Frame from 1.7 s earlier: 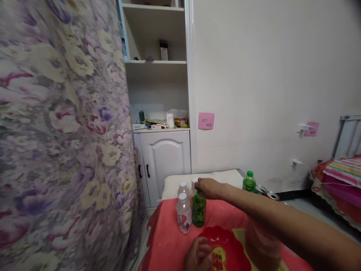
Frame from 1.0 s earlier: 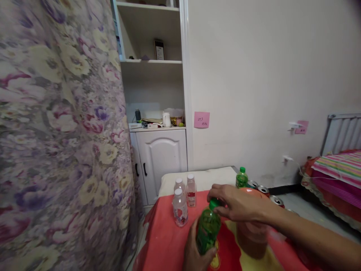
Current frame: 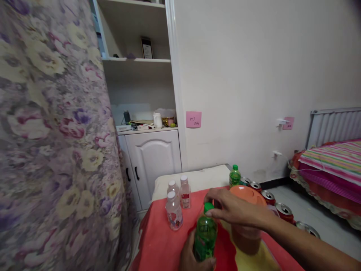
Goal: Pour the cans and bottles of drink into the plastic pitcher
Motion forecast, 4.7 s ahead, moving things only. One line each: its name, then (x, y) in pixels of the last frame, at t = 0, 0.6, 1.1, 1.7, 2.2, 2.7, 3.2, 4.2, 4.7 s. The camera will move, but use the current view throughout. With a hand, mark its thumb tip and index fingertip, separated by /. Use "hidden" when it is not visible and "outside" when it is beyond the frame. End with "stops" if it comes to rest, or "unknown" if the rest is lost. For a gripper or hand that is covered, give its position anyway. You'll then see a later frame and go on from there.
green bottle cap: (209, 207) (209, 207) (210, 208) (258, 257) (275, 249) (276, 253) (278, 259) stops
left hand: (217, 260)/(205, 228) (218, 262)/(206, 227) (218, 263)/(207, 229) (209, 247)/(197, 225) (207, 240)/(196, 223) (209, 247)/(199, 227) (212, 248)/(200, 226) (211, 252)/(202, 227) (214, 262)/(206, 227)
right hand: (209, 217)/(205, 208) (211, 218)/(203, 208) (213, 217)/(203, 210) (258, 264)/(253, 255) (278, 257)/(271, 250) (284, 265)/(272, 248) (281, 229)/(280, 219) (265, 202)/(263, 212) (262, 194)/(265, 207)

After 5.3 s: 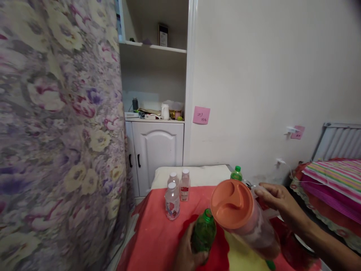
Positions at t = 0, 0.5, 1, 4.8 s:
plastic pitcher with orange lid: (247, 218) (248, 215) (249, 211) (255, 208)
right hand: (255, 190)/(266, 203) (250, 186)/(263, 198) (247, 183)/(261, 194) (245, 180)/(260, 187)

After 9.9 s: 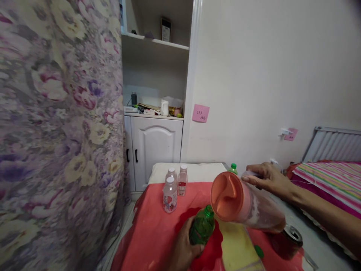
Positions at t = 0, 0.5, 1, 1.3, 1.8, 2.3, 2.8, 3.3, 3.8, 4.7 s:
green plastic bottle: (202, 227) (202, 229) (195, 221) (195, 220) (195, 220) (195, 220) (196, 220) (197, 221) (199, 224) (201, 227)
green bottle cap: (259, 251) (259, 251) (259, 251) (259, 251) (259, 251) (259, 251) (258, 247) (255, 257) (209, 201) (206, 200)
plastic pitcher with orange lid: (248, 204) (243, 210) (245, 194) (242, 192) (238, 207) stops
left hand: (205, 249)/(203, 217) (206, 248)/(201, 215) (200, 234)/(194, 213) (199, 231)/(191, 212) (200, 231)/(191, 212) (200, 231)/(191, 212) (201, 230)/(191, 211) (202, 235)/(194, 214) (204, 240)/(198, 214) (206, 246)/(202, 218)
right hand: (242, 177)/(255, 186) (247, 179)/(257, 190) (268, 176)/(275, 189) (265, 180)/(269, 194) (262, 197)/(264, 208) (261, 202)/(257, 207) (260, 246)/(255, 237) (252, 259)/(250, 251) (211, 207)/(203, 199) (212, 204)/(203, 209)

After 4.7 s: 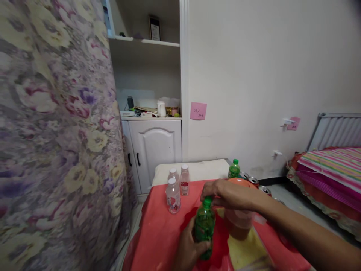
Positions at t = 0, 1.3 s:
right hand: (214, 203)/(205, 210) (208, 208)/(199, 199)

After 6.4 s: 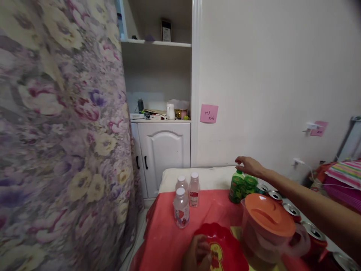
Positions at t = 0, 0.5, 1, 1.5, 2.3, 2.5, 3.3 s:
clear bottle with white cap and red fruit label: (181, 209) (181, 208) (183, 207) (194, 226) (213, 243) (216, 245) (222, 256)
left hand: (210, 257)/(207, 242) (204, 250)/(200, 236) (182, 237)/(177, 225) (197, 247)/(182, 219) (209, 261)/(202, 233) (210, 262)/(204, 234) unknown
right hand: (237, 166)/(235, 163) (183, 203)/(176, 192) (181, 205)/(179, 196) (202, 221)/(195, 208) (233, 251)/(239, 243) (235, 248)/(243, 250) (248, 260)/(242, 242)

